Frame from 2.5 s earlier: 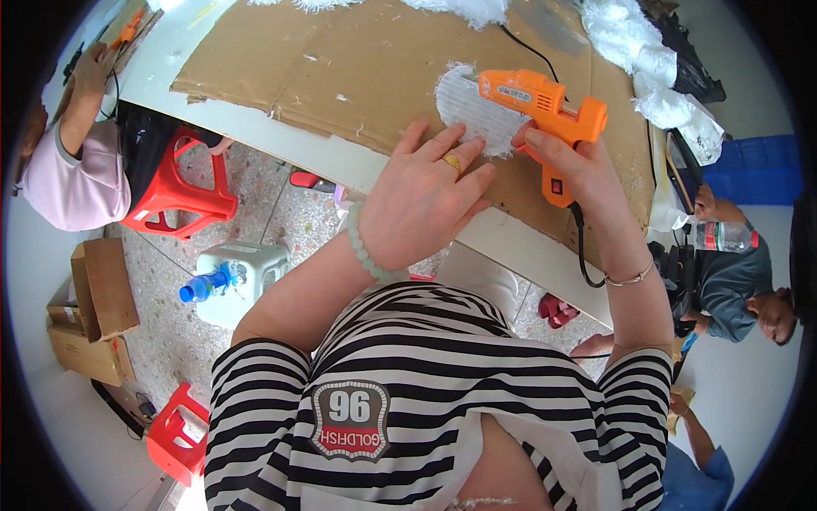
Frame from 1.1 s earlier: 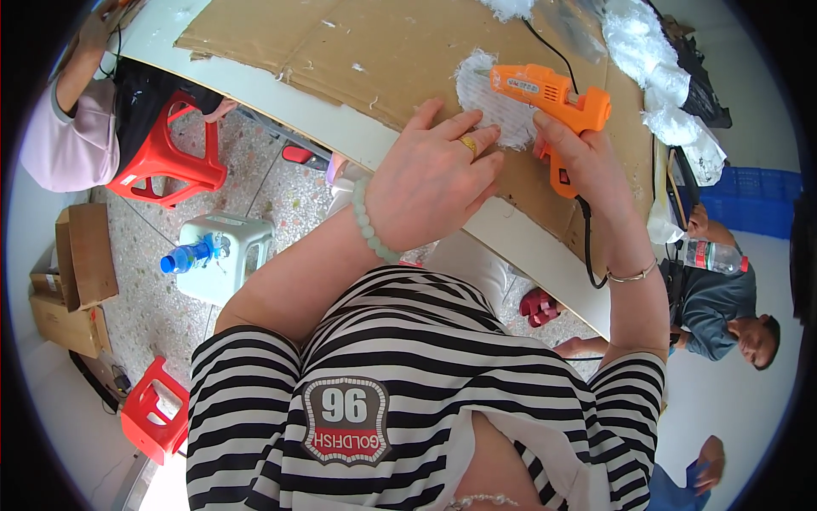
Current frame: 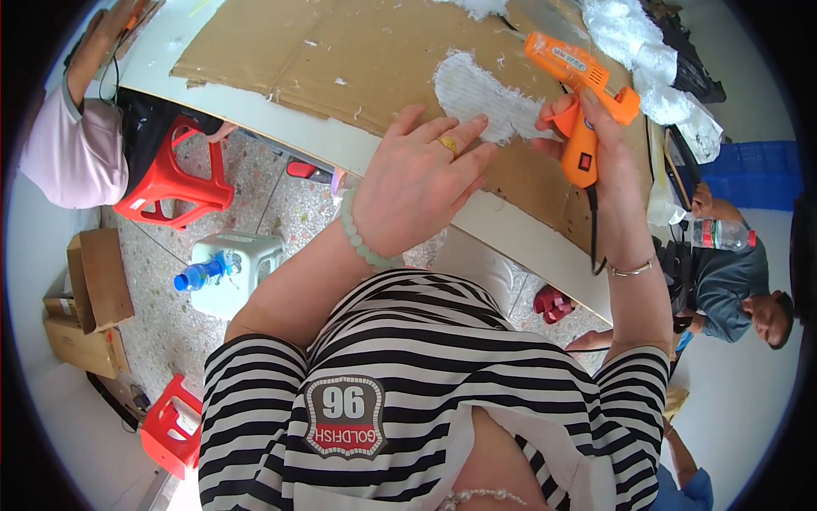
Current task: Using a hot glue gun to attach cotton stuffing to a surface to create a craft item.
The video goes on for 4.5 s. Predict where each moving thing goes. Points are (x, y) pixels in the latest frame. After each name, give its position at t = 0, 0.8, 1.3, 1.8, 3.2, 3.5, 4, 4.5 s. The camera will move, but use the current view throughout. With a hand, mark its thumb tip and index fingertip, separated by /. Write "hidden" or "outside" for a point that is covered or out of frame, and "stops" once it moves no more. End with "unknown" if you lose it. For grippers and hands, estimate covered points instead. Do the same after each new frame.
orange hot glue gun: (582, 79) (577, 100) (573, 102) (573, 102) hidden (585, 103) (543, 120) (525, 106)
white furry fabric piece: (490, 102) (472, 102) (485, 106) (471, 105) (463, 104) (502, 108) (484, 106) (484, 106)
left hand: (475, 178)/(483, 155) (433, 49)/(425, 44) (433, 43)/(434, 41) (431, 65)/(430, 58) (436, 88)/(429, 80) (421, 94)/(408, 84) (423, 89)/(416, 90) (427, 89)/(420, 90)
right hand: (583, 94)/(555, 108) (573, 99)/(541, 104) (568, 100)/(537, 99) (563, 99)/(535, 98) unknown

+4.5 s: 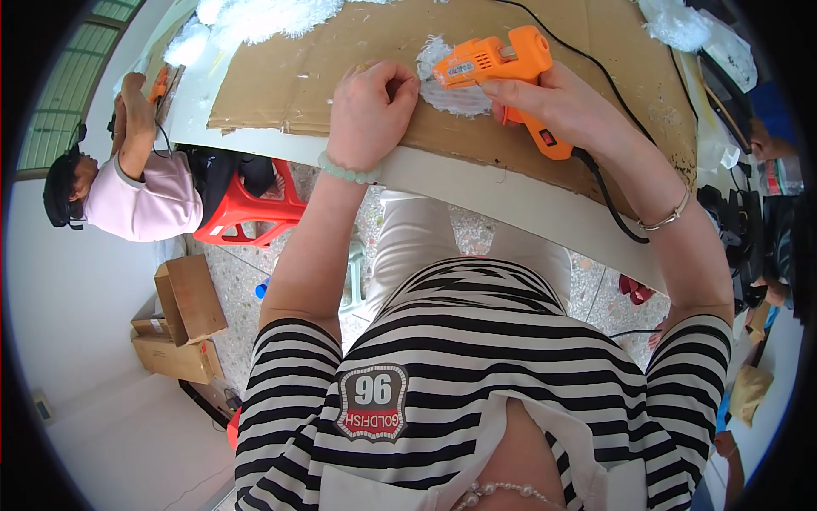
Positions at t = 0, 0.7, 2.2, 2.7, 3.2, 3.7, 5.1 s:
orange hot glue gun: (503, 69) (510, 75) (588, 44) (594, 36) (585, 45) (587, 42) (570, 73)
white furry fabric piece: (462, 84) (462, 84) (482, 78) (482, 78) (486, 72) stops
left hand: (412, 84)/(407, 87) (412, 84)/(408, 85) (424, 82)/(427, 79) (410, 101)/(405, 95) (428, 62)/(422, 63) (370, 81)/(371, 90) (421, 72)/(449, 56)
right hand: (486, 87)/(492, 97) (497, 96)/(526, 122) (580, 55)/(562, 87) (599, 36)/(567, 48) (581, 39)/(550, 42) (581, 37)/(549, 42) (563, 91)/(563, 97)

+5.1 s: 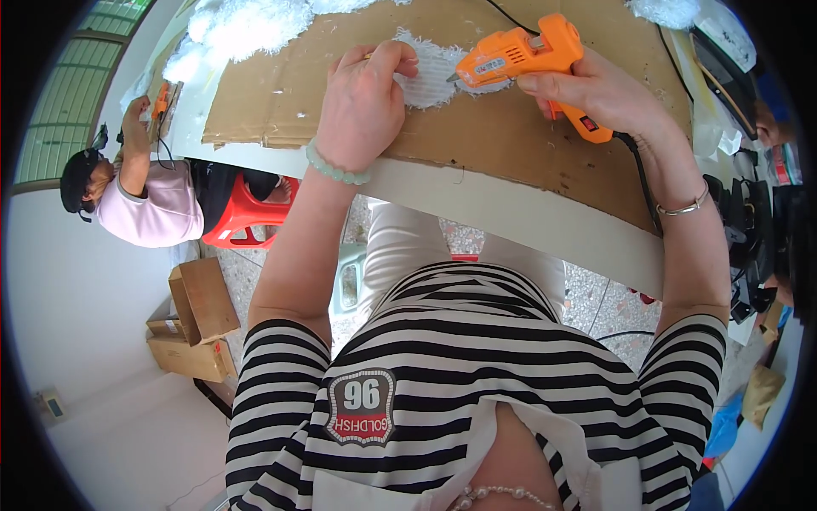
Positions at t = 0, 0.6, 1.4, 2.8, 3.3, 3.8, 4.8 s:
orange hot glue gun: (531, 60) (527, 66) (522, 69) (517, 82) (523, 79) (521, 82) (487, 83)
right hand: (521, 80)/(528, 87) (516, 92)/(526, 96) (513, 90)/(522, 93) (517, 116)/(520, 99) (522, 114)/(522, 91) (520, 123)/(526, 104) (486, 118)/(504, 102)

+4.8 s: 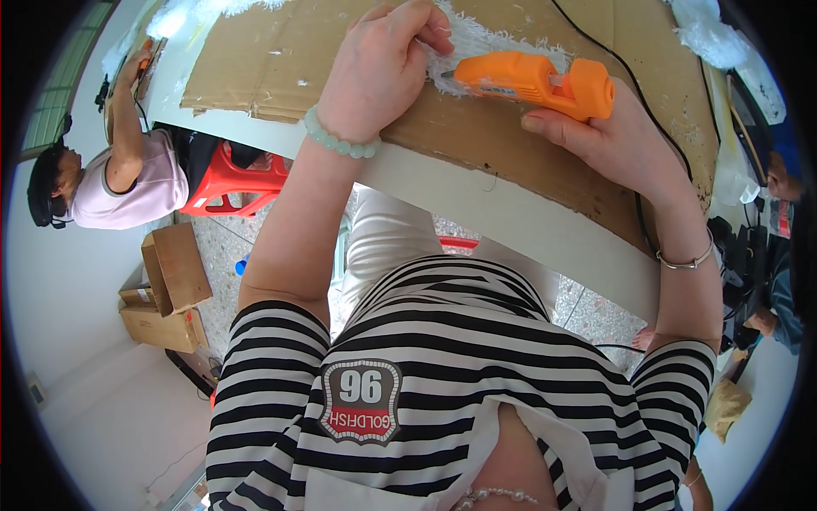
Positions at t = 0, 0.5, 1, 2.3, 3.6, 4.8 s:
orange hot glue gun: (536, 83) (535, 83) (540, 82) (602, 41) (599, 42) (664, 53)
left hand: (412, 37)/(437, 29) (404, 41)/(439, 27) (401, 40)/(436, 27) (431, 49)/(424, 44) (453, 14)/(443, 3) (462, 14)/(472, 2)
right hand: (530, 124)/(548, 107) (526, 122)/(543, 101) (533, 120)/(551, 106) (597, 26)/(571, 19) (585, 24)/(551, 18) (646, 11)/(609, 7)

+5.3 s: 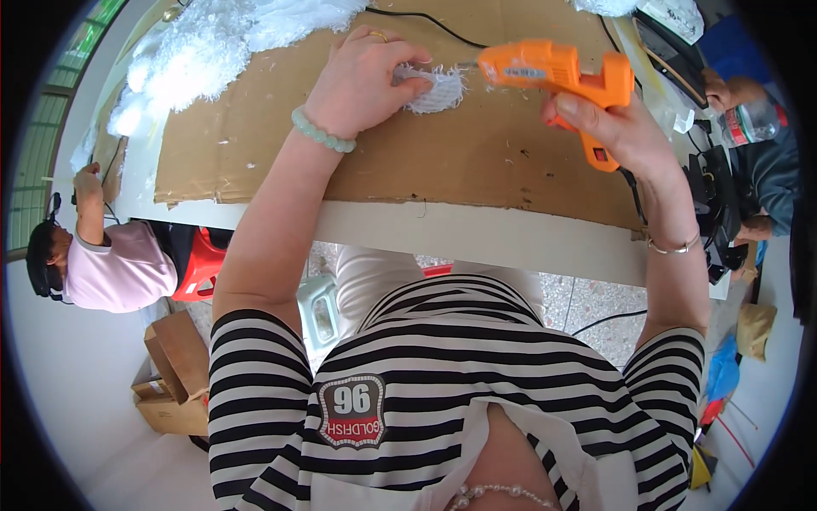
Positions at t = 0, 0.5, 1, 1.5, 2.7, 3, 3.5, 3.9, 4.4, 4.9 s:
orange hot glue gun: (567, 77) (541, 91) (538, 91) (540, 90) (514, 85) (495, 84) (476, 80) (523, 63) outside outside
white furry fabric piece: (429, 88) (432, 89) (425, 91) (420, 92) (403, 96) (397, 99) (387, 97) (397, 95) (403, 74) (403, 74)
left hand: (420, 82)/(421, 60) (413, 75)/(420, 56) (415, 82)/(414, 65) (416, 82)/(410, 69) (403, 71)/(404, 74) (397, 72)/(403, 72) (392, 61)/(409, 58) (391, 57)/(409, 55) (458, 90)/(453, 66) (442, 84)/(444, 49)
right hand: (559, 95)/(549, 96) (527, 118)/(536, 109) (526, 117)/(540, 110) (531, 119)/(545, 114) (504, 121)/(527, 107) (488, 123)/(510, 104) (471, 119)/(487, 94) (514, 86)/(524, 95) outside (559, 6)/outside

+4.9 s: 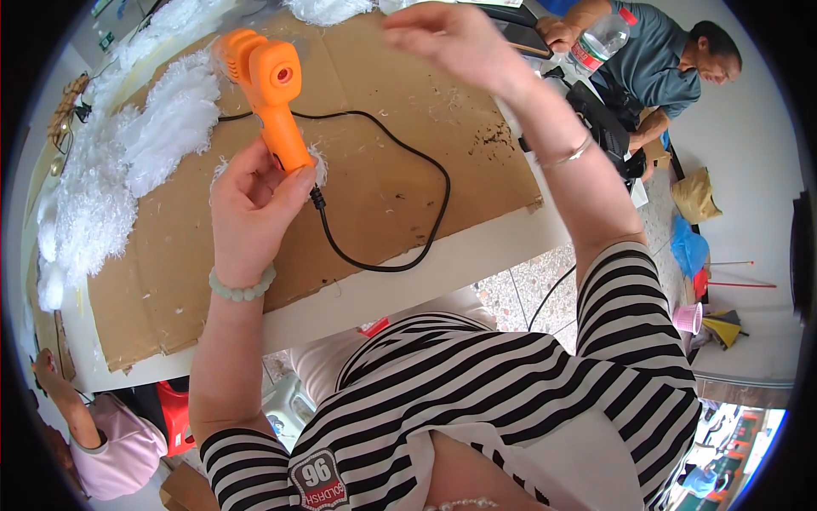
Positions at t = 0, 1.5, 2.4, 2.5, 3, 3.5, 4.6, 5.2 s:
orange hot glue gun: (266, 87) (248, 72) (240, 74) (241, 74) (206, 77) (192, 78) (274, 87) (239, 90)
long translucent glue stick: hidden (458, 46) (430, 73) (431, 74) (410, 132) (409, 94) (420, 149) (399, 194)
left hand: (310, 171)/(301, 136) (298, 157)/(283, 125) (291, 155)/(277, 128) (293, 154)/(278, 129) (271, 146)/(248, 120) (260, 145)/(229, 119) (296, 158)/(255, 118) (280, 156)/(241, 122)
right hand: (389, 45)/(385, 36) (639, 126)/(626, 119) (570, 130)/(560, 131) (570, 133)/(561, 134) (592, 196)/(581, 211) (546, 182)/(538, 182) (422, 148)/(409, 135) (371, 155)/(353, 197)

